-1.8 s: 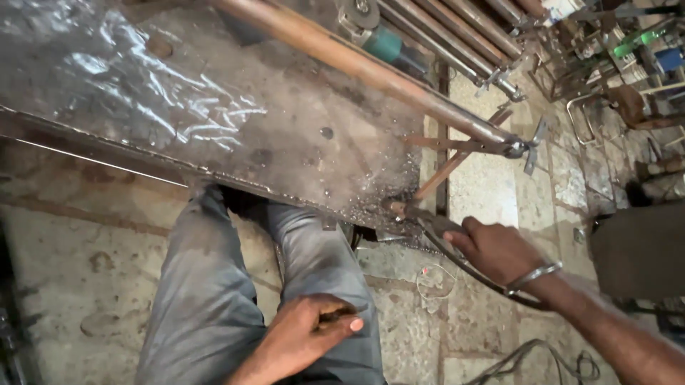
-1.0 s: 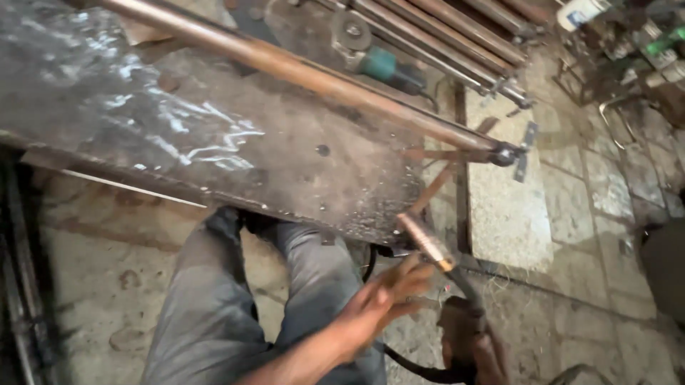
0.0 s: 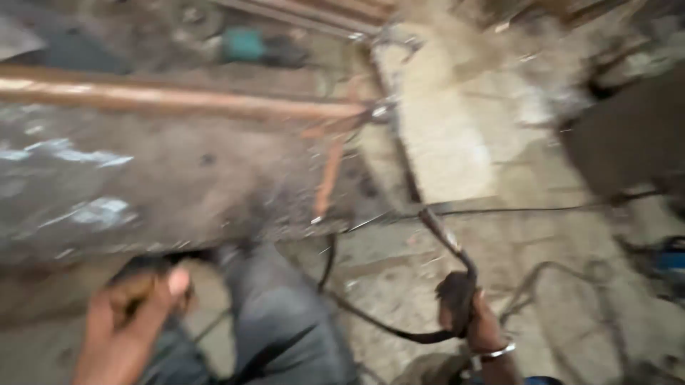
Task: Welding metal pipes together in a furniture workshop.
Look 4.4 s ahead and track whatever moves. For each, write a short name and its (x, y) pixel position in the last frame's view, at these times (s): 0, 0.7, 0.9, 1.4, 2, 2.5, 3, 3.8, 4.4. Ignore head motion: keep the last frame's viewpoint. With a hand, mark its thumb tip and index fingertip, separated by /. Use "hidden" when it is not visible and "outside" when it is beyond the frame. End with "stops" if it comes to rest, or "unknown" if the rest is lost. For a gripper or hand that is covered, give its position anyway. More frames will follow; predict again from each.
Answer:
MIG welding torch: (464, 274) (260, 286) (247, 285) (251, 226) (233, 247) (222, 262) (285, 284) (365, 312) (349, 264)
long steel pipe with end bracket: (123, 93) (123, 93) (123, 93) (123, 93) (123, 93) (123, 93) (123, 93) (123, 93) (31, 121)
left hand: (194, 286)/(193, 305) outside outside outside outside outside outside outside (156, 156)/(129, 127)
right hand: (473, 290)/(437, 289) (254, 272)/(259, 279) (239, 269)/(242, 273) (259, 231)/(263, 226) (235, 250)/(244, 249) (221, 254)/(233, 256) (225, 248)/(235, 246) (353, 311)/(340, 317) (356, 283)/(339, 282)

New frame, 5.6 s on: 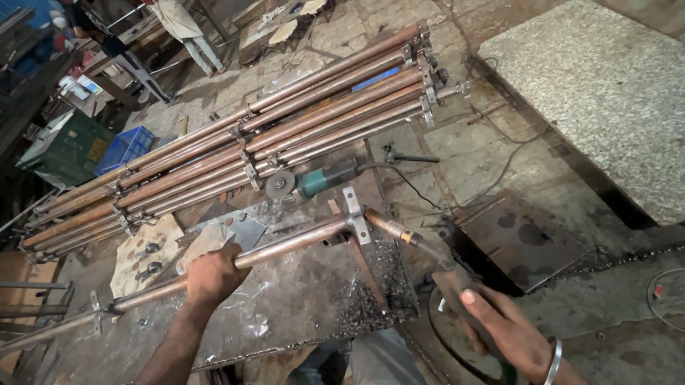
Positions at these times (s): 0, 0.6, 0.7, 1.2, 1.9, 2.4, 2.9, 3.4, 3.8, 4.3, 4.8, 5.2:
MIG welding torch: (447, 274) (454, 252) (453, 254) (451, 254) (454, 258) (465, 257) (452, 260) (453, 263) (467, 270) (452, 268) (455, 269) (456, 261)
long steel pipe with end bracket: (198, 278) (204, 281) (203, 282) (204, 278) (202, 275) (202, 275) (205, 279) (205, 284) (206, 282) (207, 281) (206, 283) (213, 281)
right hand: (465, 290)/(457, 304) (469, 271)/(464, 275) (469, 271)/(469, 284) (466, 274)/(459, 287) (469, 276)/(480, 310) (480, 278)/(474, 286) (467, 281)/(464, 278) (472, 287)/(485, 269) (489, 291)/(489, 307) (470, 296)/(465, 295) (470, 292)/(470, 295) (477, 284)/(468, 293)

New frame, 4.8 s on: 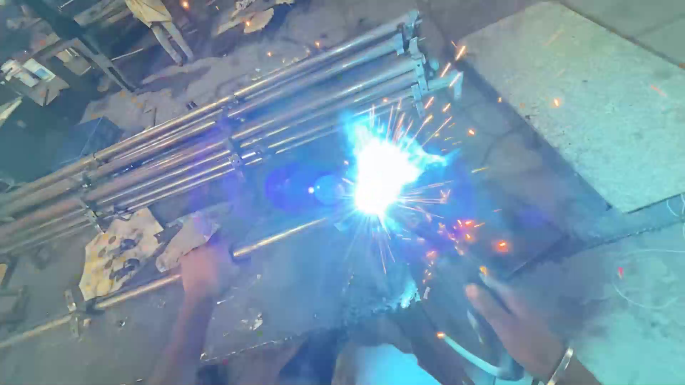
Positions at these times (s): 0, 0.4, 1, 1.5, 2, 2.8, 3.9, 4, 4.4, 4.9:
MIG welding torch: (455, 265) (459, 257) (459, 258) (462, 255) (466, 257) (465, 259) (466, 265) (464, 270) stops
long steel pipe with end bracket: (193, 271) (200, 269) (206, 271) stops
left hand: (248, 254)/(235, 248) (246, 252)/(236, 247) (253, 254)/(241, 245) (253, 254)/(241, 245) (253, 256)/(240, 248) (253, 255)/(241, 249) (245, 248)/(237, 245) (247, 248)/(240, 246) (249, 240)/(240, 247) (250, 249)/(241, 241)
right hand: (471, 287)/(467, 291) (480, 280)/(468, 289) (476, 278)/(467, 288) (484, 281)/(493, 272) (480, 276)/(475, 288) (480, 280)/(471, 291) (479, 291)/(462, 294) (480, 296)/(465, 298) (468, 293)/(459, 283) (471, 299)/(472, 295)

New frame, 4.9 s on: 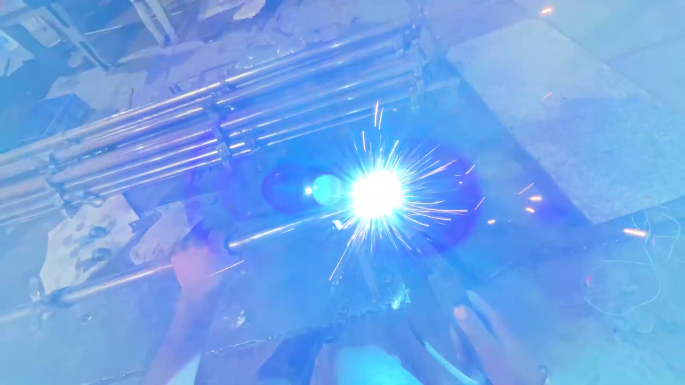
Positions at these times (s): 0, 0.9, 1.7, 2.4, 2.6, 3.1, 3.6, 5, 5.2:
right hand: (459, 306)/(457, 302) (460, 304)/(446, 294) (453, 358)/(459, 302) (470, 309)/(473, 296) (468, 317)/(468, 294) (464, 305)/(446, 283) (468, 316)/(455, 289) (466, 300)/(451, 296) (469, 301)/(459, 305)

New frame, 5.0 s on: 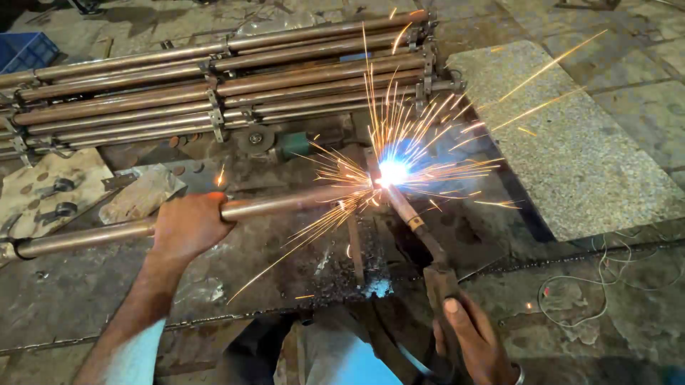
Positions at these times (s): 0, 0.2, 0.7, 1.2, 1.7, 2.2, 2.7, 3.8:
long steel pipe with end bracket: (180, 221) (182, 220) (182, 218) (183, 218) (179, 216) (180, 217) (184, 218) (192, 215)

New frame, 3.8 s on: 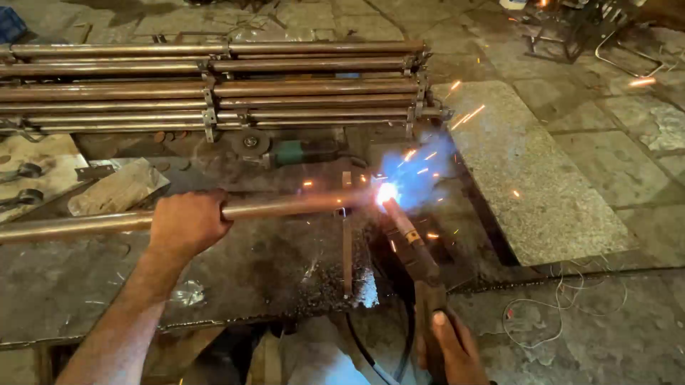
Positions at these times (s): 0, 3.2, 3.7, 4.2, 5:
MIG welding torch: (429, 284) (442, 287) (441, 288) (437, 292) (444, 290)
long steel pipe with end bracket: (180, 216) (200, 219) (200, 219) (200, 219) (207, 218)
right hand: (439, 316)/(423, 313) (452, 316)/(430, 324) (452, 317)/(429, 321) (448, 319)/(424, 322) (454, 320)/(430, 319)

